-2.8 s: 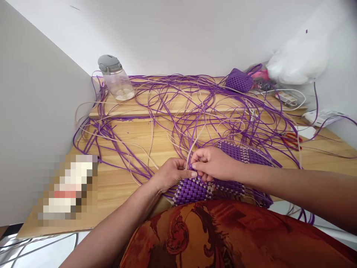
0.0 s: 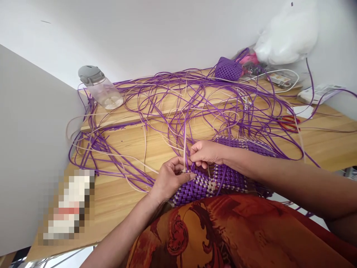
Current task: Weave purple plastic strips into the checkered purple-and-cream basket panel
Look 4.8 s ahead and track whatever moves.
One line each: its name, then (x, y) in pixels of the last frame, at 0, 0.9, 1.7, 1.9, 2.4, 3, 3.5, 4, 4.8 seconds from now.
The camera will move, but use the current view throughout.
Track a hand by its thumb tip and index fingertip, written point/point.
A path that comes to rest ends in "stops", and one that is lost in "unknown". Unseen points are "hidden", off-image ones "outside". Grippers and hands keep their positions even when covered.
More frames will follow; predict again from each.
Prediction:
checkered purple-and-cream woven panel: (222, 178) (221, 183) (228, 153) (227, 152) (229, 153) (229, 154) (228, 159) (228, 153) (226, 178)
purple plastic strip: (190, 162) (195, 161) (196, 172) (197, 172) (197, 172) (201, 182) (203, 181) (201, 181) (197, 167)
left hand: (196, 177)/(191, 166) (195, 170)/(188, 168) (196, 168)/(194, 168) (197, 167)/(194, 171) (200, 169)/(195, 173) (199, 173)/(197, 174) (199, 174)/(195, 176) (200, 175)/(196, 178) (200, 175)/(199, 174)
right hand: (191, 162)/(192, 159) (203, 160)/(198, 163) (199, 173)/(201, 171) (198, 173)/(202, 172) (201, 176)/(207, 178) (206, 196)/(206, 183) (213, 185)/(210, 188) (207, 184)/(208, 190) (198, 160)/(201, 164)

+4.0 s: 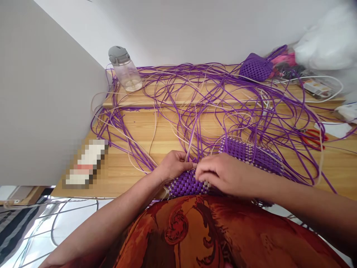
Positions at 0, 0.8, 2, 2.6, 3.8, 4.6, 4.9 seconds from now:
checkered purple-and-cream woven panel: (231, 151) (223, 175) (221, 181) (231, 148) (221, 172) (225, 170) (224, 167)
purple plastic strip: (197, 171) (197, 159) (196, 159) (190, 158) (189, 155) hidden hidden
right hand: (203, 175)/(202, 181) (200, 153)/(202, 157) (199, 162)/(196, 163) (195, 160)/(191, 158) (191, 156)/(194, 156) unknown

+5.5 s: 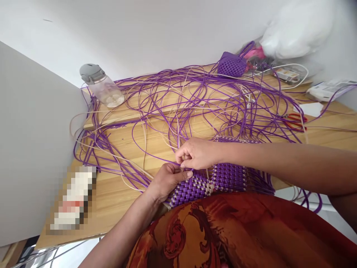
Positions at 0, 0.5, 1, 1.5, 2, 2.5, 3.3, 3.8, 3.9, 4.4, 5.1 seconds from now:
checkered purple-and-cream woven panel: (222, 176) (223, 177) (223, 180) (222, 185) (225, 157) (225, 161) (225, 161) (225, 178) (225, 175) (224, 173) (227, 153)
purple plastic strip: (176, 163) (177, 161) (186, 170) (188, 169) (190, 179) (196, 187) (195, 188) (198, 155) (204, 144) (201, 141) (184, 169)
left hand: (194, 176)/(193, 173) (192, 170)/(192, 166) (191, 171)/(186, 169) (190, 172)/(183, 172) (191, 173)/(183, 173) (190, 172)/(183, 175) (194, 176)/(192, 177) (196, 176)/(192, 178) (195, 176)/(192, 178) (197, 175)/(193, 177) (189, 181)/(186, 177)
right hand: (186, 165)/(186, 167) (183, 165)/(183, 166) (193, 169)/(188, 170) (193, 168)/(191, 168) (194, 186)/(198, 186) (201, 195)/(204, 197) (196, 196)/(202, 197) (201, 143)/(209, 145) (205, 131)/(212, 133) (203, 126)/(207, 129) (188, 170)/(195, 173)

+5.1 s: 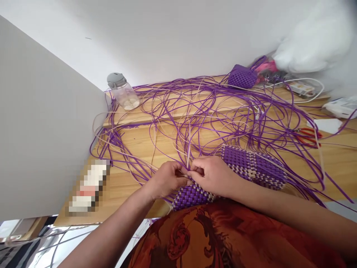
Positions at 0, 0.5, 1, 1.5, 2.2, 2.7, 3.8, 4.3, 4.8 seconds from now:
checkered purple-and-cream woven panel: (231, 160) (234, 163) (222, 192) (220, 192) (219, 194) (219, 195) (224, 190) (223, 193) (221, 189)
purple plastic strip: (187, 171) (189, 170) (189, 171) (190, 170) (197, 174) (190, 174) (193, 168) (192, 172) (192, 168)
left hand: (192, 183)/(189, 179) (195, 180)/(189, 179) (191, 179)/(189, 178) (192, 174)/(189, 177) (194, 182)/(190, 179) stops
right hand: (191, 173)/(198, 177) (195, 166)/(191, 164) (194, 173)/(189, 171) (198, 172)/(192, 170) (201, 174)/(204, 180) (190, 172)/(190, 174) (195, 167)/(187, 170) (196, 172)/(196, 175) (196, 164)/(194, 168)

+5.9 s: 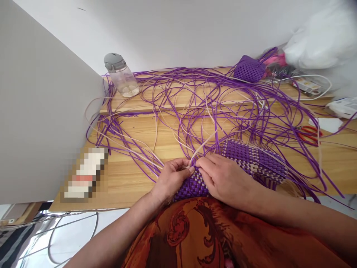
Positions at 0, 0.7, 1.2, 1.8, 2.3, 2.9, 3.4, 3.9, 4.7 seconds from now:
checkered purple-and-cream woven panel: (231, 156) (235, 157) (234, 155) (235, 157) (232, 163) (225, 186) (225, 182) (232, 158) (225, 184)
purple plastic strip: (195, 163) (203, 169) (203, 169) (205, 173) (199, 176) (199, 163) (198, 158) (207, 183) (198, 164)
right hand: (205, 170)/(200, 173) (202, 172)/(205, 171) (203, 169)/(209, 174) (210, 176)/(212, 178) (207, 188)/(205, 191) (202, 162)/(205, 166) (201, 158)/(199, 161) (215, 186)/(215, 193) (198, 164)/(200, 162)

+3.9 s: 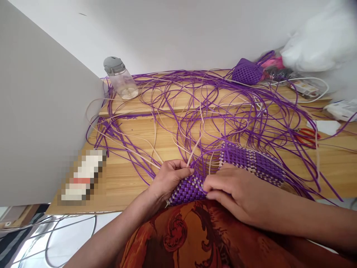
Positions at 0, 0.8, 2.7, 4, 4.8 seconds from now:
checkered purple-and-cream woven panel: (229, 161) (222, 187) (227, 178) stops
purple plastic strip: (203, 186) (194, 167) (192, 159) (179, 157) (180, 155)
left hand: (195, 170)/(189, 172) (195, 171)/(190, 173) (195, 167)/(188, 171) (193, 166)/(188, 163) (193, 166)/(191, 165)
right hand: (211, 190)/(210, 196) (195, 167)/(197, 164) unknown

